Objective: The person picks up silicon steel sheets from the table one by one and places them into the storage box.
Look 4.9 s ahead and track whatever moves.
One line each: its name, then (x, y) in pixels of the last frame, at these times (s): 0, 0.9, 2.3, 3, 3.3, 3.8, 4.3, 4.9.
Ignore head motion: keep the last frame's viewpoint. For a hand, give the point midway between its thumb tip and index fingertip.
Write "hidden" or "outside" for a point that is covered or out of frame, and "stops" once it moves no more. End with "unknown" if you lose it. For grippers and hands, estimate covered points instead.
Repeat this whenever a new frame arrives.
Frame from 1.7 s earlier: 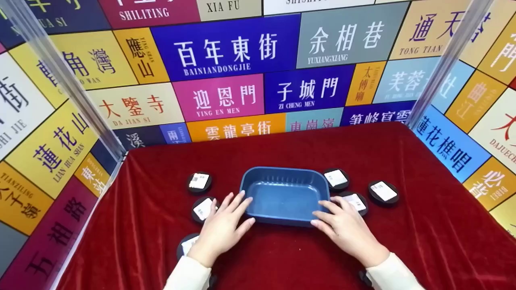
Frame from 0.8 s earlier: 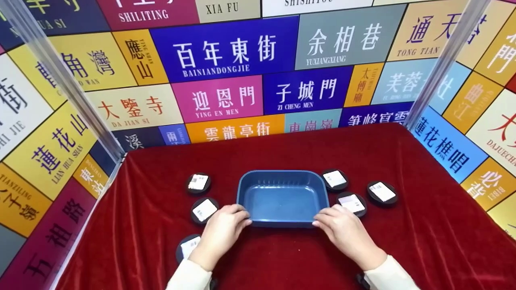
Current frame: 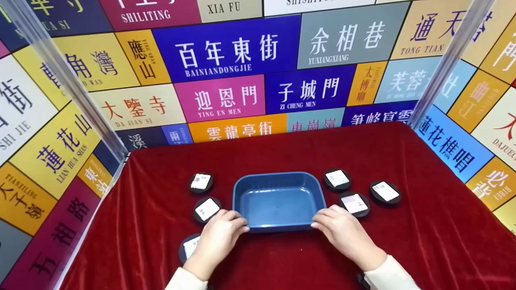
right hand: (317, 219) (315, 219) (323, 211) (326, 209) (328, 208) (332, 207) (338, 206) (340, 204)

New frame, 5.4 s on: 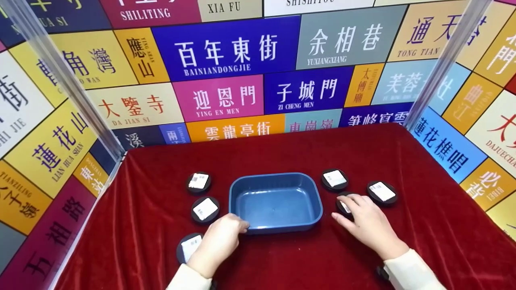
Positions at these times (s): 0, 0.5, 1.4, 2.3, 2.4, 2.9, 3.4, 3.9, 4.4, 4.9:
right hand: (341, 203) (343, 202) (349, 200) stops

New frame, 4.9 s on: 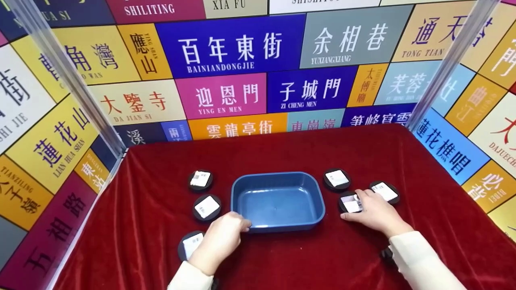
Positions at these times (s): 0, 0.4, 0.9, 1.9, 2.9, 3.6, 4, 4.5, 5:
round black silicon steel sheet with white label: (353, 203) (353, 203) (353, 203) (353, 202) (349, 200) (347, 197) (346, 195) (345, 193) (343, 192)
right hand: (353, 199) (353, 200) (354, 200) (354, 199) (349, 196) (347, 193) (346, 192) (346, 189) (343, 188)

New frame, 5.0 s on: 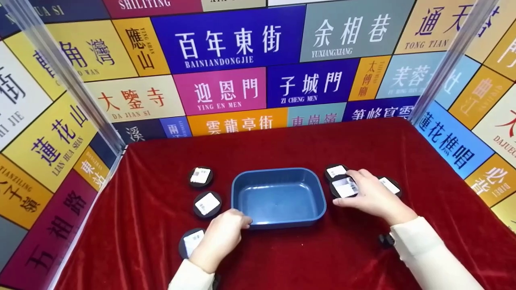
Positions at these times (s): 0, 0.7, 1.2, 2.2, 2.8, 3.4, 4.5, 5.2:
round black silicon steel sheet with white label: (344, 188) (339, 183) (334, 182) (324, 181) (319, 181) (316, 181) (302, 182) (294, 181)
right hand: (345, 183) (339, 178) (333, 178) (323, 178) (318, 178) (316, 178) (303, 179) (295, 177)

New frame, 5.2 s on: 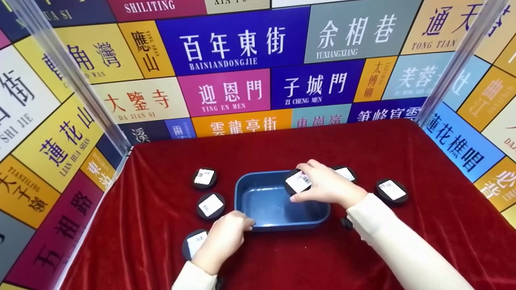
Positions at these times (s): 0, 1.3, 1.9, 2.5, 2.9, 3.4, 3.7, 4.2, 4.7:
round black silicon steel sheet with white label: (298, 183) (285, 187) (278, 187) (272, 187) (267, 188) (264, 191) (263, 193) (262, 196) (260, 198)
right hand: (299, 180) (285, 185) (278, 186) (272, 185) (268, 186) (265, 189) (265, 191) (263, 194) (263, 197)

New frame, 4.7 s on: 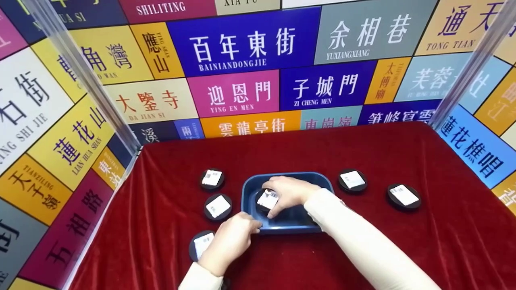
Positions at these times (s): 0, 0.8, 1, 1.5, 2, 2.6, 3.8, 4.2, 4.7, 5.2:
right hand: (270, 199) (269, 202) (269, 202) (268, 202) (269, 195) (273, 190) (283, 189) (286, 190) (295, 188) (304, 188)

